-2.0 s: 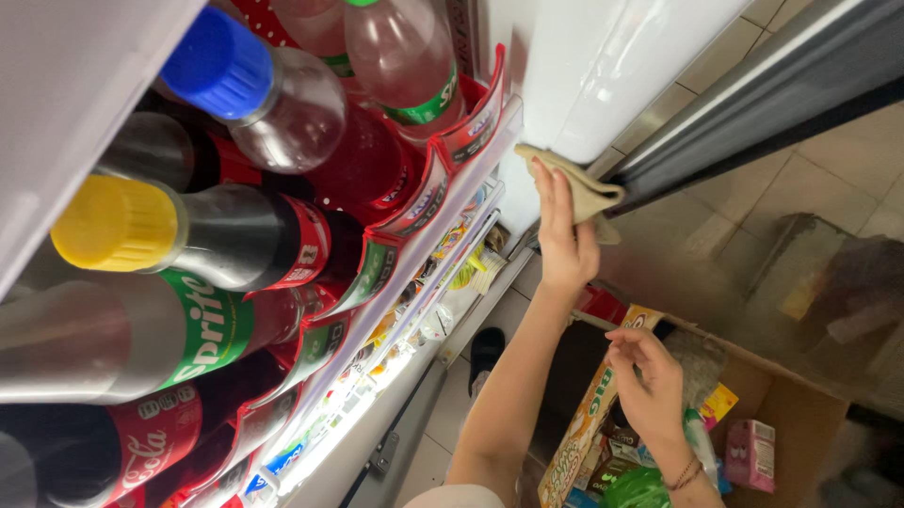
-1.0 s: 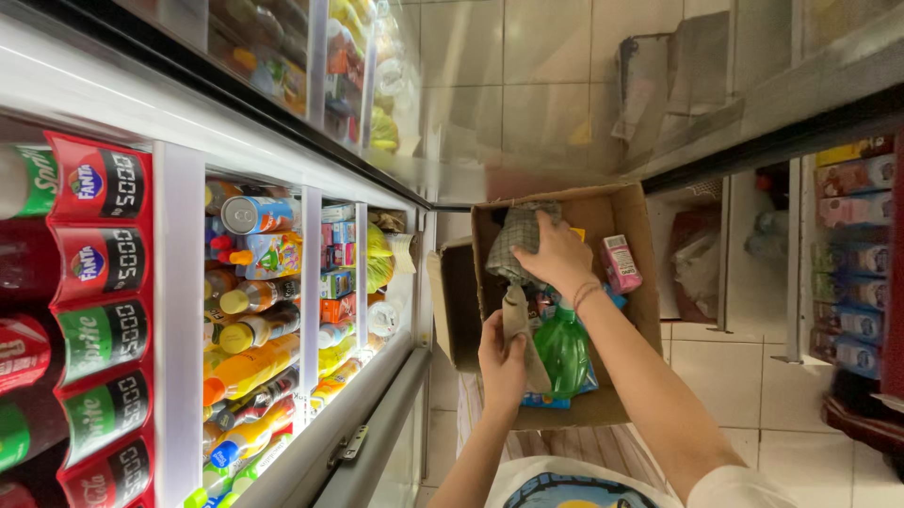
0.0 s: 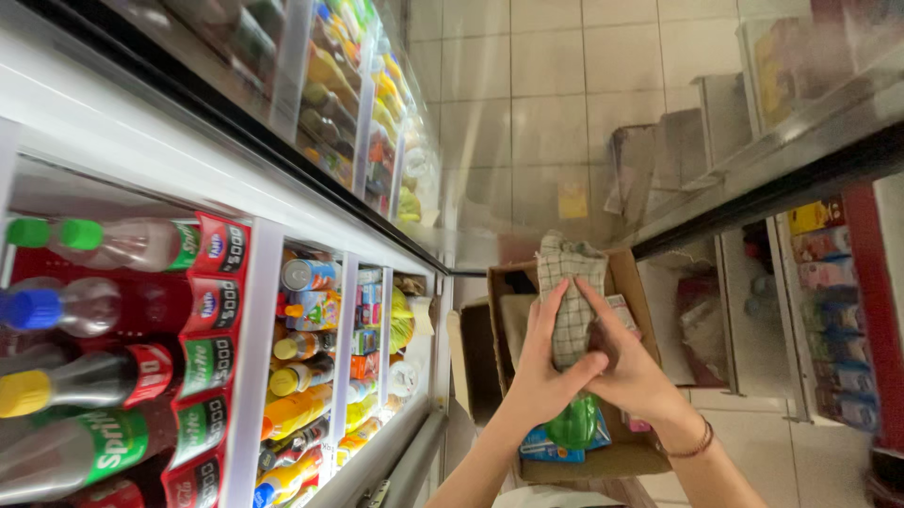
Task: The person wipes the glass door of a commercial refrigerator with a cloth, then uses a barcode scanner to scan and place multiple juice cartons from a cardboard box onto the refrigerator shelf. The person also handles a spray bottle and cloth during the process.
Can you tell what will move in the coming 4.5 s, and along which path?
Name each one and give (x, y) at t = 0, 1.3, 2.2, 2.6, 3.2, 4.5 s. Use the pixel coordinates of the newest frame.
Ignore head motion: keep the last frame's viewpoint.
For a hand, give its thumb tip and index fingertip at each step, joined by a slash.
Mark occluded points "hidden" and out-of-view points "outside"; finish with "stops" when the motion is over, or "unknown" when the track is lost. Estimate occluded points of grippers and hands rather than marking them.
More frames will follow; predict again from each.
green checkered cloth: (571, 294) hidden hidden hidden hidden (540, 92)

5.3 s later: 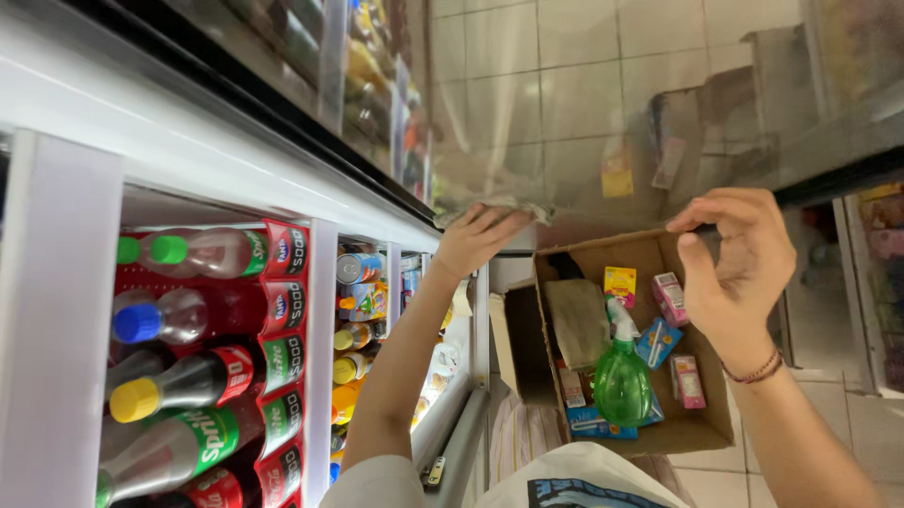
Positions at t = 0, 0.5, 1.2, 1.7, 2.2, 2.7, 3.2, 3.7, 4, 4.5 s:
green checkered cloth: (497, 213) (583, 136) (798, 153) (811, 159) (638, 231) (322, 250) outside (243, 148) (19, 110) (34, 492)
left hand: (504, 228)/(527, 213) (579, 180)/(613, 161) (773, 182)/(828, 167) (785, 200)/(837, 181) (649, 252)/(672, 235) (363, 256)/(303, 255) (133, 86)/(9, 44) (300, 155)/(261, 129) (112, 150)/(27, 73) (95, 483)/(26, 472)
right hand: (685, 225)/(699, 208) (750, 253)/(768, 235) (809, 294)/(825, 276) (783, 310)/(793, 292) (751, 315)/(755, 296) (557, 305)/(549, 291) (394, 259)/(374, 247) (336, 214)/(314, 199) (291, 254)/(262, 242) (215, 387)/(181, 384)

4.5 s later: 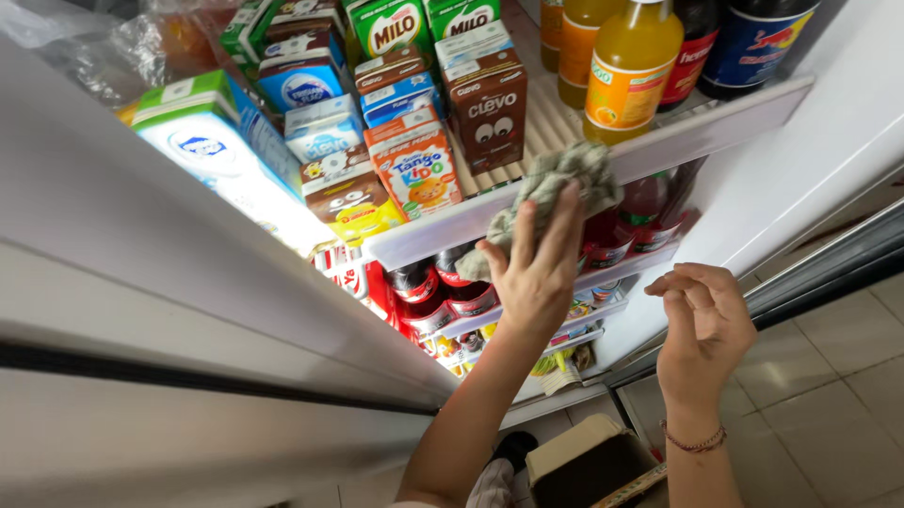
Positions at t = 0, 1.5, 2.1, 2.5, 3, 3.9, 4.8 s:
green checkered cloth: (554, 198) (440, 386) (466, 351) (574, 312) (585, 304) (616, 288) (639, 315)
left hand: (563, 230)/(573, 191) (466, 477)/(464, 460) (484, 435)/(485, 427) (507, 399)/(510, 386) (551, 383)/(556, 368) (576, 378)/(586, 364) (570, 382)/(580, 367)
right hand: (668, 289)/(675, 270) (437, 422)/(440, 376) (470, 366)/(454, 357) (568, 336)/(564, 313) (572, 327)/(571, 305) (614, 311)/(610, 288) (633, 327)/(637, 321)

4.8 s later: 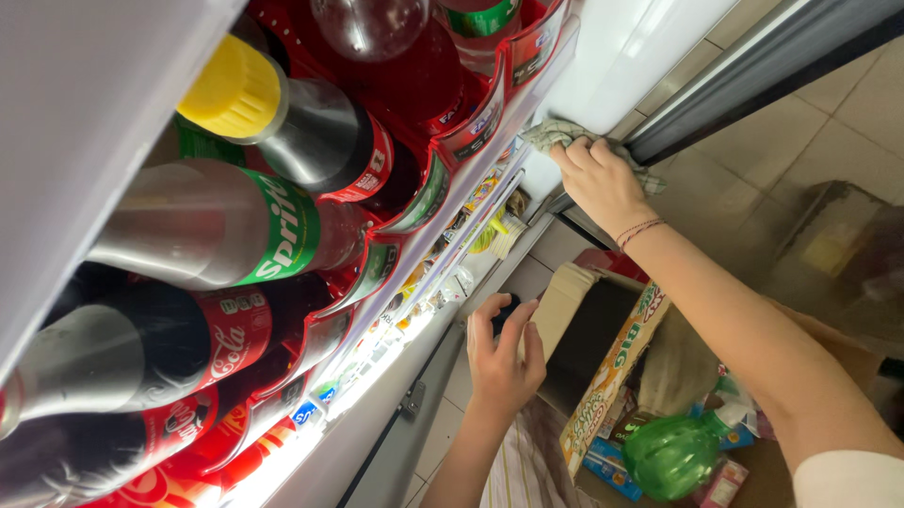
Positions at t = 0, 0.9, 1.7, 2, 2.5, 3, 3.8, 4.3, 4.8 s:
plain beige cloth: (675, 367) (675, 367) (714, 350) (712, 352) (812, 346) (785, 323) stops
green checkered cloth: (579, 145) (801, 416) (858, 439) (789, 428) (789, 428) (789, 428) (789, 428) (789, 428) hidden
green spray bottle: (678, 452) (678, 452) (678, 452) (706, 437) (720, 460) (758, 505) (682, 471) stops
black barcode scanner: hidden (707, 276) (707, 276) (707, 276) (707, 276) (683, 323) (653, 341) (579, 364) (669, 432)
brown Clevo carton: hidden hidden hidden hidden (706, 434) (706, 434) (656, 397) (697, 390) (786, 474)
left hand: (529, 324)/(530, 303) (673, 384)/(686, 357) (712, 375)/(720, 323) (708, 372)/(709, 315) (779, 374)/(789, 331) (716, 334)/(729, 332) (671, 400)/(667, 369) (614, 417)/(604, 409) outside/(706, 459)
right hand: (578, 170)/(580, 158) (830, 422)/(856, 403) (836, 460)/(865, 435) (755, 423)/(768, 407) (748, 486)/(757, 464) outside (657, 400)/(662, 363) (692, 407)/(711, 386) (801, 484)/(773, 422)

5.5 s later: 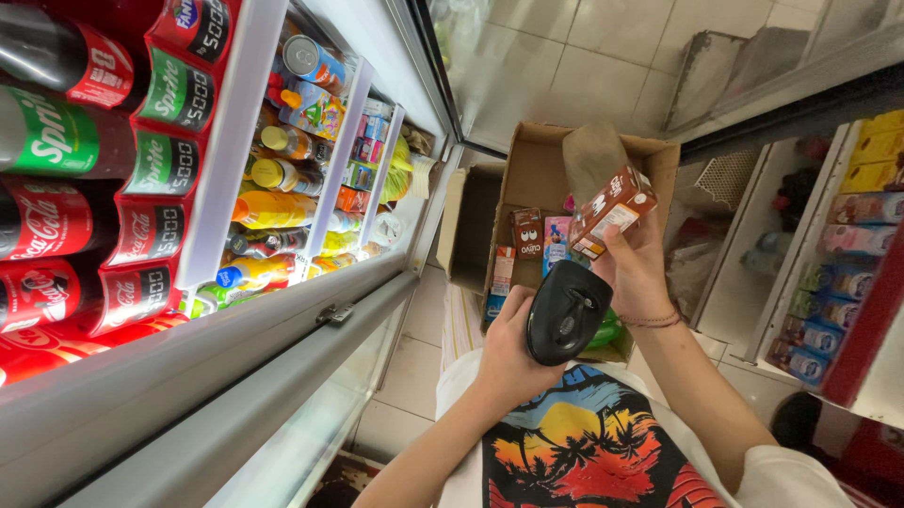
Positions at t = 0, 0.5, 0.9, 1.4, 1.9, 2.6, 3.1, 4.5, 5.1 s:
black barcode scanner: (566, 312) (541, 292) (552, 302) (531, 317) (336, 423) outside outside (391, 311) (459, 305)
brown Clevo carton: (612, 212) (613, 211) (630, 212) (596, 206) (285, 121) outside outside outside outside
brown Clevo carton: (527, 234) (527, 234) (527, 234) (527, 234) (527, 234) (527, 234) (527, 234) (527, 234) (513, 256)
left hand: (568, 347)/(556, 306) (558, 323)/(547, 294) (571, 339)/(551, 290) (556, 362)/(540, 315) outside/(163, 406) outside outside (412, 328)/(390, 306) (479, 318)/(462, 302)
right hand: (612, 227)/(620, 190) (631, 220)/(600, 203) (650, 230)/(624, 176) (608, 238)/(594, 191) (261, 225)/(232, 118) unknown

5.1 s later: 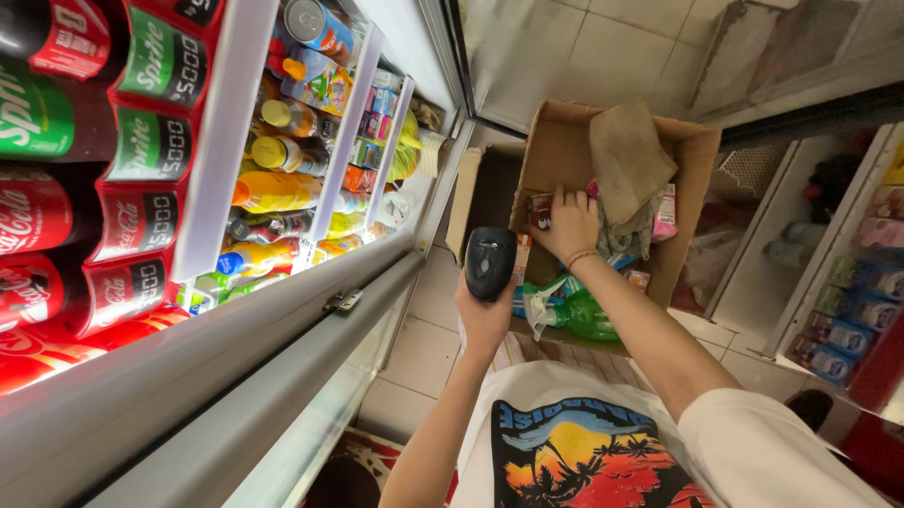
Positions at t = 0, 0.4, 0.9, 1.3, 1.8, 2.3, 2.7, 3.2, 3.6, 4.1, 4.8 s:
black barcode scanner: (489, 262) (481, 267) (497, 261) (539, 278) (517, 276) (493, 308) outside outside hidden hidden hidden
brown Clevo carton: (540, 212) (557, 202) (599, 238) (617, 237) (599, 237) (564, 276) (479, 290) hidden hidden hidden hidden
left hand: (513, 277)/(493, 259) (506, 281)/(488, 265) (526, 283)/(520, 268) (557, 316)/(548, 281) (540, 323)/(542, 280) (526, 371)/(533, 301) outside/(379, 448) unknown
right hand: (532, 228)/(561, 186) (546, 216)/(559, 182) (603, 240)/(581, 205) (637, 246)/(601, 195) (594, 264)/(615, 227) (598, 309)/(654, 230) (481, 336)/(465, 279) unknown

